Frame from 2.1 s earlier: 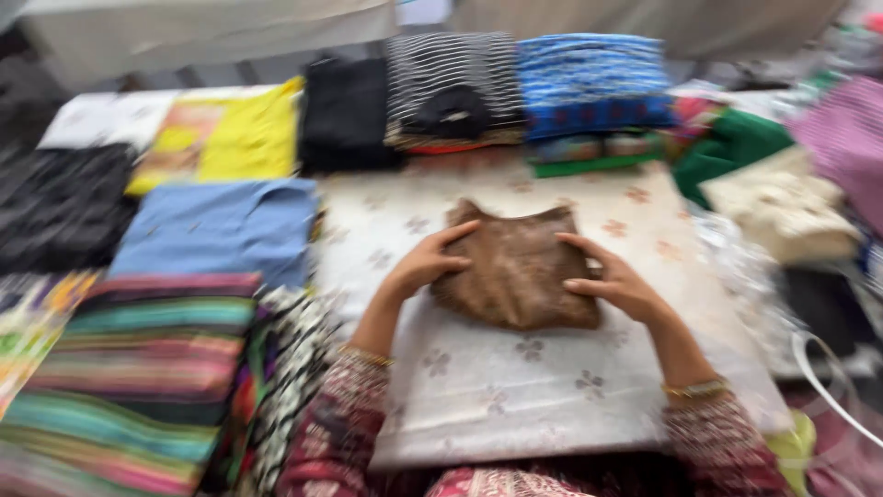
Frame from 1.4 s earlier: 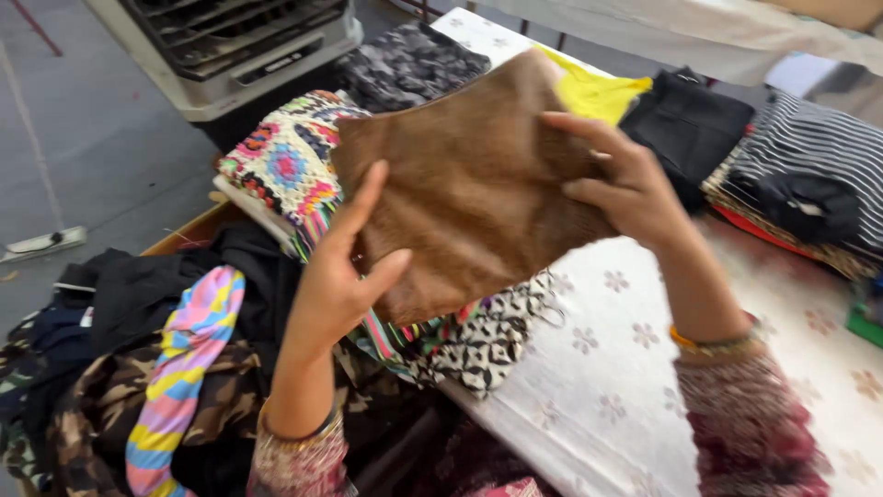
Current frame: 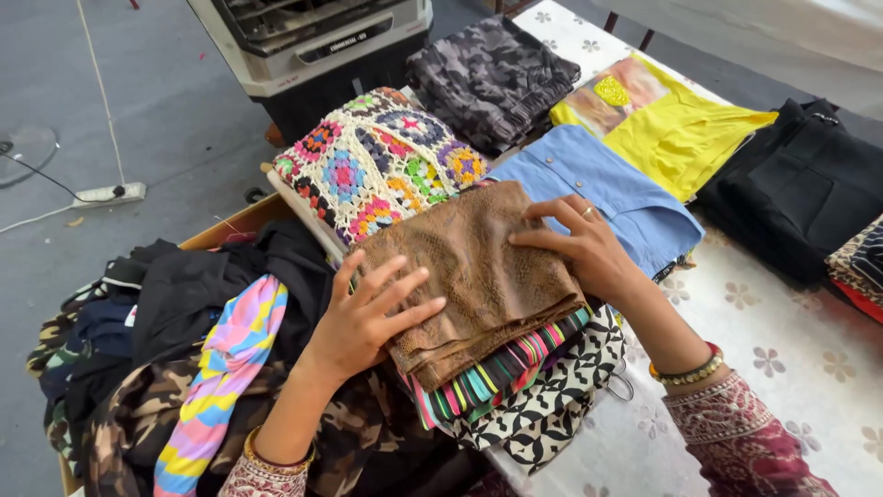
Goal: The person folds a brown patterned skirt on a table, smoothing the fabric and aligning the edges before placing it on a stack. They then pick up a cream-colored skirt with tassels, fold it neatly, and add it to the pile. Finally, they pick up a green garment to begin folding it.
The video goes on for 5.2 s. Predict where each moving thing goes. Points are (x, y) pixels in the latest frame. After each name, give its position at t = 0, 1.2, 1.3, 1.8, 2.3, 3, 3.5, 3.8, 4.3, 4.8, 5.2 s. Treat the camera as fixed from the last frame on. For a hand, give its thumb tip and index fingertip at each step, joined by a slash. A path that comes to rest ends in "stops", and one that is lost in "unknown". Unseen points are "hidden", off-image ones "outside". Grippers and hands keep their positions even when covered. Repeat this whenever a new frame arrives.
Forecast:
brown patterned skirt: (469, 276) (462, 284) (459, 283) (608, 314) stops
left hand: (392, 309)/(436, 295) (464, 295)/(472, 237) (461, 300)/(471, 239) (494, 387)/(512, 311) outside outside outside outside outside outside (813, 299)/(848, 309)
right hand: (543, 255)/(518, 241) (488, 252)/(474, 212) (508, 258)/(494, 220) (846, 430)/(858, 380) outside outside outside unknown

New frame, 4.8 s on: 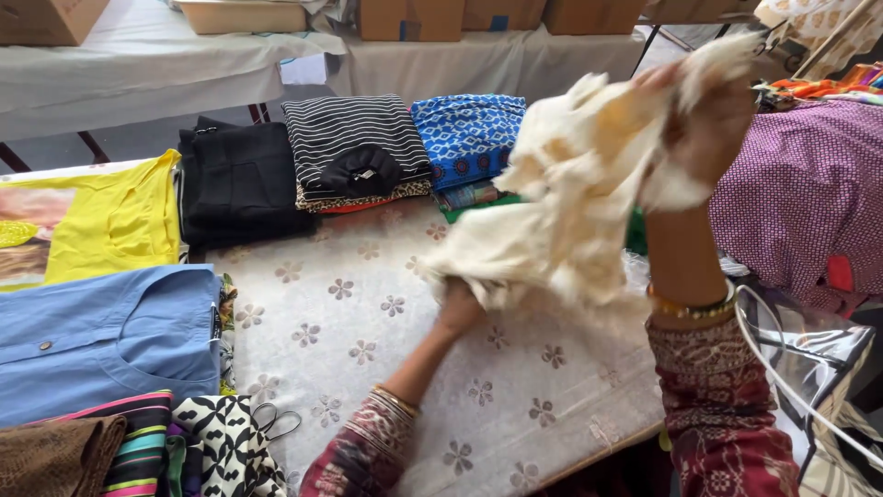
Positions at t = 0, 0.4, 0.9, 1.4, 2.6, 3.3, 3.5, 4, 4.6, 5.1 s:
cream skirt with tassels: (573, 200) (449, 276) (476, 291) (499, 224) (538, 316) (586, 123) (525, 212) (469, 275) (457, 280) (461, 283)
left hand: (492, 277)/(482, 257) (318, 229)/(340, 216) (376, 250)/(359, 197) (371, 259)/(375, 250) (517, 315)/(525, 318) (522, 195)/(506, 173) (401, 245)/(409, 233) (362, 299)/(345, 303) (354, 286)/(330, 259) (360, 306)/(337, 277)
right hand: (702, 80)/(683, 81) (533, 228)/(536, 196) (538, 270)/(551, 233) (595, 179)/(623, 146) (541, 173)/(542, 159) (664, 58)/(697, 61) (477, 245)/(506, 239) (458, 322)/(443, 313) (476, 307)/(461, 293) (551, 323)/(535, 315)

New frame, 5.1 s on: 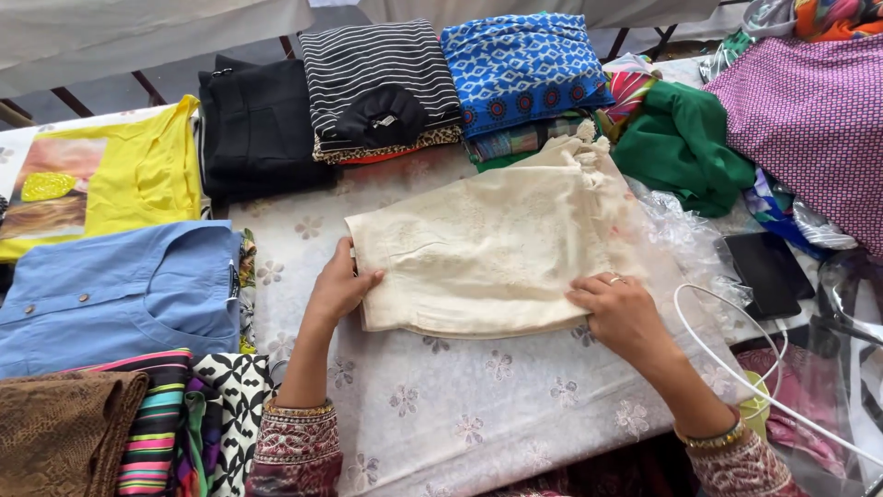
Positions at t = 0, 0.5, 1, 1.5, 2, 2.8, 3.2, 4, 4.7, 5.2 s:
cream skirt with tassels: (490, 248) (486, 249) (505, 167) (612, 71) (483, 287) stops
left hand: (381, 269)/(358, 237) (389, 270)/(358, 234) (355, 143)/(368, 84) (394, 53)/(411, 30) (354, 295)/(367, 282) (563, 299)/(566, 257) (564, 301)/(568, 258) (579, 274)/(586, 234) (588, 285)/(595, 238) (578, 277)/(599, 254)
right hand: (590, 298)/(572, 287) (595, 316)/(566, 290) (747, 199)/(740, 188) (853, 16)/(843, 3) (607, 346)/(600, 328) (541, 188)/(527, 161) (552, 186)/(542, 166) (566, 165)/(559, 159) (561, 187)/(552, 161) (550, 187)/(557, 148)

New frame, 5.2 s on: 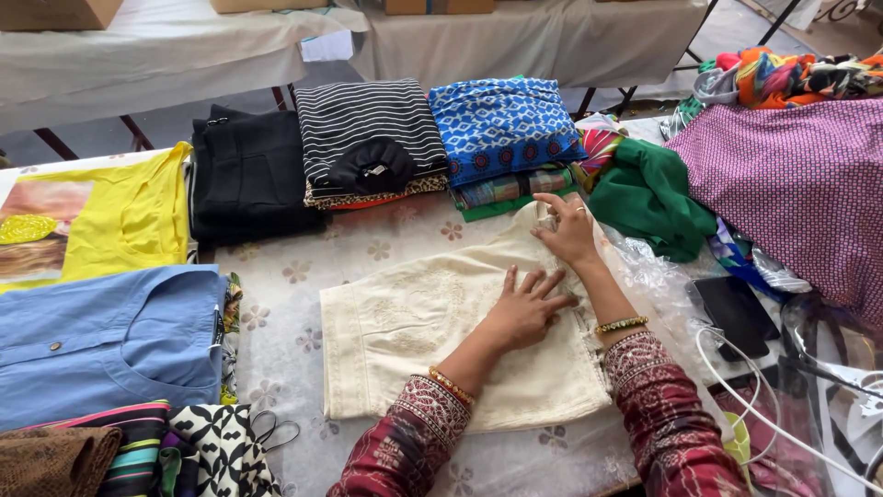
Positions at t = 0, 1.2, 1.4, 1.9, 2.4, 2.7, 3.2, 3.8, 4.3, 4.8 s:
cream skirt with tassels: (465, 331) (480, 333) (484, 334) (485, 341) (479, 338) stops
left hand: (559, 318)/(578, 296) (503, 249)/(506, 210) (492, 237)/(502, 209) (512, 246)/(519, 222) (524, 237)/(514, 204) (578, 291)/(560, 235) (548, 267)/(540, 249) (528, 252)/(527, 233) (511, 243)/(512, 248) (500, 237)/(507, 245)
right hand: (531, 232)/(536, 195) (532, 234)/(550, 184) (534, 240)/(543, 196) (539, 272)/(551, 259) (547, 294)/(533, 267) (571, 259)/(559, 250) (554, 267)/(562, 250) (575, 252)/(555, 242) (550, 267)/(552, 256) (531, 277)/(527, 258)

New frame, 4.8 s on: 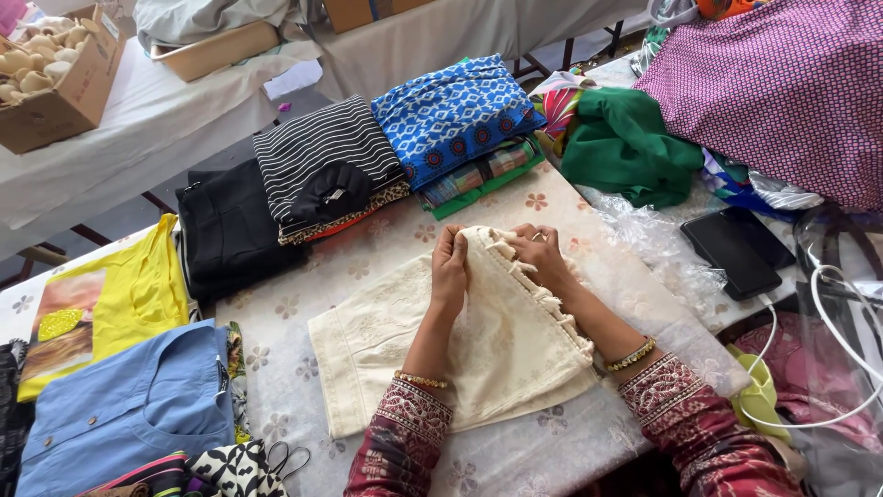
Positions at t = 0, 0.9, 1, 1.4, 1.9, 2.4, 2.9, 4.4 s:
cream skirt with tassels: (458, 335) (458, 336) (458, 335) (455, 333) (450, 336) (438, 339) (464, 337) (495, 333)
left hand: (462, 232)/(471, 237) (510, 250)/(487, 220) (523, 255)/(500, 220) (556, 295)/(539, 245) (449, 315)/(436, 274) (346, 363)/(290, 325) (390, 331)/(368, 291) (523, 339)/(509, 283)
right hand: (504, 263)/(497, 245) (513, 249)/(513, 215) (523, 246)/(520, 220) (545, 228)/(538, 213) (493, 281)/(486, 240) (475, 351)/(459, 290) (475, 358)/(465, 328) (512, 322)/(530, 248)

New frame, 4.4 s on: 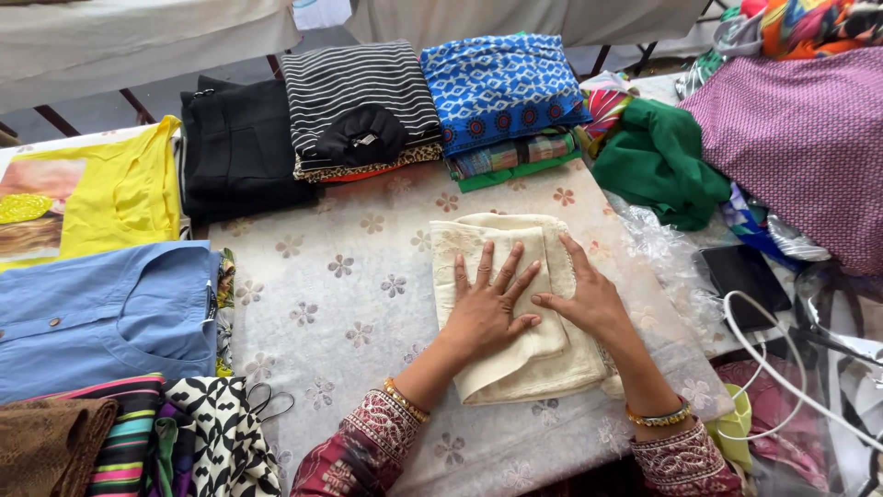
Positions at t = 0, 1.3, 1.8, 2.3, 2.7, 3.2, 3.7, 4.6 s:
cream skirt with tassels: (513, 309) (407, 334) (390, 368) (401, 360) (407, 361) (409, 359) (417, 351) (400, 357)
left hand: (542, 320)/(539, 264) (304, 343)/(275, 308) (477, 350)/(435, 270) (438, 313)/(440, 269) (416, 298)/(429, 262) (433, 289)/(435, 263) (526, 369)/(521, 334) (526, 378)/(523, 321)
right hand: (532, 302)/(564, 234) (512, 343)/(522, 289) (514, 336)/(496, 286) (490, 331)/(480, 304) (475, 332)/(475, 302) (474, 315)/(472, 271) (544, 218)/(542, 205) (494, 307)/(492, 279)

